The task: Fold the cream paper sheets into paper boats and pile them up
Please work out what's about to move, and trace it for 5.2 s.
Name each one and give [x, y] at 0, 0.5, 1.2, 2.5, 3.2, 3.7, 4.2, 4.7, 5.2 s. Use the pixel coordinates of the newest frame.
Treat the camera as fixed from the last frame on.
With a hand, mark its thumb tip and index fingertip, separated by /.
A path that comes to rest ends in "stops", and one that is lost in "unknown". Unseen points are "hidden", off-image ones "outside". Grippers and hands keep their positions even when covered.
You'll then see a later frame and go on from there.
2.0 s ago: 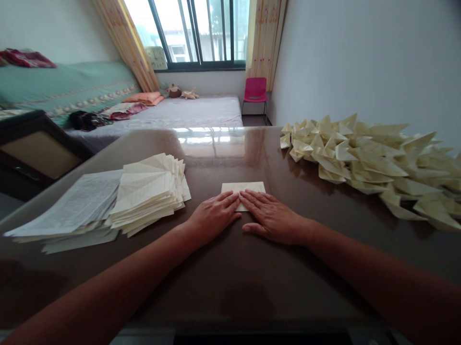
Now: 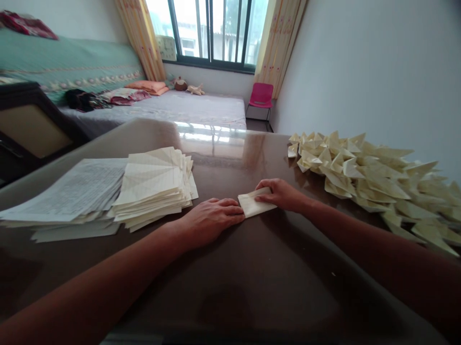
folded cream paper sheet: [256, 202] [254, 202] [254, 201] [254, 202] [256, 202] [253, 203] [258, 203] [264, 199] [264, 208]
left hand: [234, 224]/[248, 222] [235, 224]/[247, 220] [247, 235]/[255, 209] [247, 236]/[256, 213] [243, 228]/[253, 217] [245, 230]/[253, 218] [247, 222]/[252, 217] [245, 211]/[251, 184] [246, 216]/[266, 211]
right hand: [257, 199]/[257, 197] [255, 196]/[256, 192] [254, 195]/[255, 191] [253, 237]/[251, 199] [258, 237]/[259, 201] [253, 220]/[253, 192] [260, 207]/[257, 188] [271, 186]/[268, 187] [272, 182]/[264, 182]

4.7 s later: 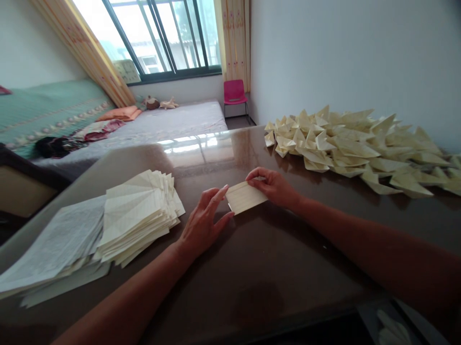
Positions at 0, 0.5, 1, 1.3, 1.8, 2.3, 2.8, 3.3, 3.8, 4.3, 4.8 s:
folded cream paper sheet: [246, 196] [245, 206] [241, 204] [239, 198] [230, 194] [231, 195] [232, 184] [233, 178] stops
left hand: [230, 214]/[228, 187] [228, 220]/[244, 210] [228, 212]/[235, 205] [232, 217]/[236, 213] [229, 212]/[231, 212] [228, 214]/[231, 213] [226, 208]/[234, 204] [224, 195]/[234, 190] [225, 198]/[233, 195] stops
right hand: [249, 182]/[248, 184] [246, 179]/[242, 180] [248, 193]/[244, 186] [248, 212]/[242, 194] [244, 213]/[237, 212] [245, 214]/[235, 210] [242, 203]/[239, 201] [243, 194]/[237, 194] [245, 193]/[241, 195] [243, 183]/[248, 189] [242, 189]/[246, 196]

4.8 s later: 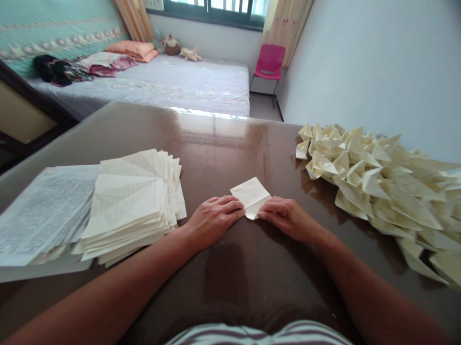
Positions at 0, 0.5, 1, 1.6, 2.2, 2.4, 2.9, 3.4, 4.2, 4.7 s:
folded cream paper sheet: [251, 196] [251, 197] [250, 196] [251, 196] [254, 195] [255, 195] [256, 197] [255, 191] [242, 190] [241, 197]
left hand: [238, 218]/[247, 214] [238, 217]/[246, 214] [238, 218]/[246, 213] [241, 221]/[249, 214] [242, 222]/[249, 214] [241, 221]/[250, 214] [240, 220]/[250, 213] [235, 208]/[242, 195] [223, 213]/[232, 206] [240, 218]/[237, 220]
right hand: [261, 216]/[261, 221] [262, 209]/[260, 200] [263, 208]/[263, 209] [263, 208]/[263, 209] [258, 221]/[252, 215] [261, 228]/[254, 218] [275, 224]/[271, 227] [268, 208]/[261, 204] [259, 207]/[252, 202] [252, 218]/[251, 214]

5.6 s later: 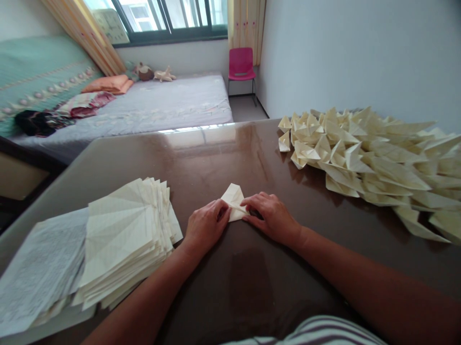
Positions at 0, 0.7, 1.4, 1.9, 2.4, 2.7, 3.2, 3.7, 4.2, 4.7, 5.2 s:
left hand: [229, 209]/[227, 214] [226, 206]/[222, 210] [231, 223]/[234, 218] [231, 225]/[237, 216] [234, 227]/[241, 208] [242, 242]/[243, 209] [242, 241]/[247, 211] [242, 242]/[249, 215] [234, 223]/[243, 213] [225, 206]/[232, 191] [232, 207]/[238, 196]
right hand: [244, 218]/[242, 209] [244, 219]/[235, 210] [245, 219]/[238, 213] [245, 220]/[238, 214] [245, 218]/[239, 213] [248, 219]/[242, 213] [249, 222]/[250, 222] [253, 206]/[254, 211] [256, 202]/[247, 198] [245, 222]/[237, 219] [244, 224]/[236, 218]

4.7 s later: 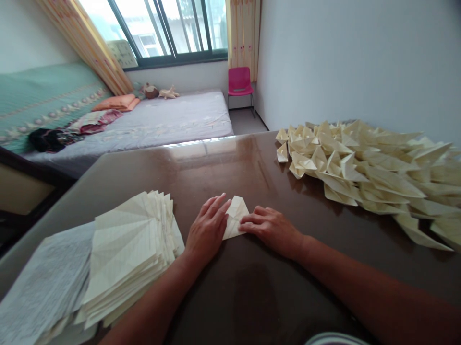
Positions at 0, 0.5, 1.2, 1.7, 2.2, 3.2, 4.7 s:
folded cream paper sheet: [235, 217] [236, 216] [233, 218] [245, 221] stops
left hand: [226, 218]/[233, 203] [234, 218]/[239, 207] [224, 209]/[228, 196] [239, 231]/[243, 215] [239, 240]/[239, 221] [233, 233]/[239, 228] [243, 239]/[248, 227]
right hand: [247, 234]/[238, 230] [245, 236]/[237, 230] [242, 241]/[229, 233] [253, 226]/[249, 230] [252, 237]/[244, 220] [254, 227]/[250, 228] [255, 216]/[253, 216]

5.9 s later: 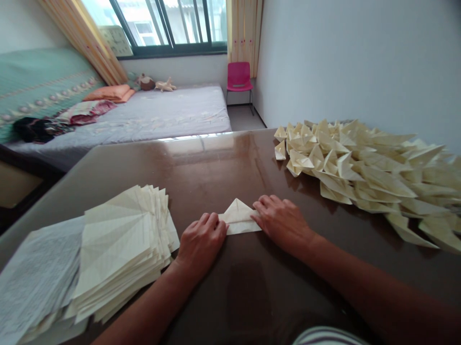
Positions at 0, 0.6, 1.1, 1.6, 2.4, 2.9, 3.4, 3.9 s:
folded cream paper sheet: [239, 218] [239, 221] [239, 234] [240, 202] [240, 212] stops
left hand: [225, 226]/[221, 230] [225, 224]/[221, 229] [232, 227]/[237, 215] [227, 218]/[218, 202] [226, 221]/[227, 224] [225, 214]/[226, 212] [234, 229]/[242, 218] [236, 235]/[244, 221]
right hand: [256, 217]/[259, 215] [250, 220]/[251, 214] [244, 223]/[241, 216] [250, 215]/[248, 214] [256, 220]/[256, 223] [255, 212]/[258, 214] [255, 212]/[257, 214] [253, 217]/[251, 217]

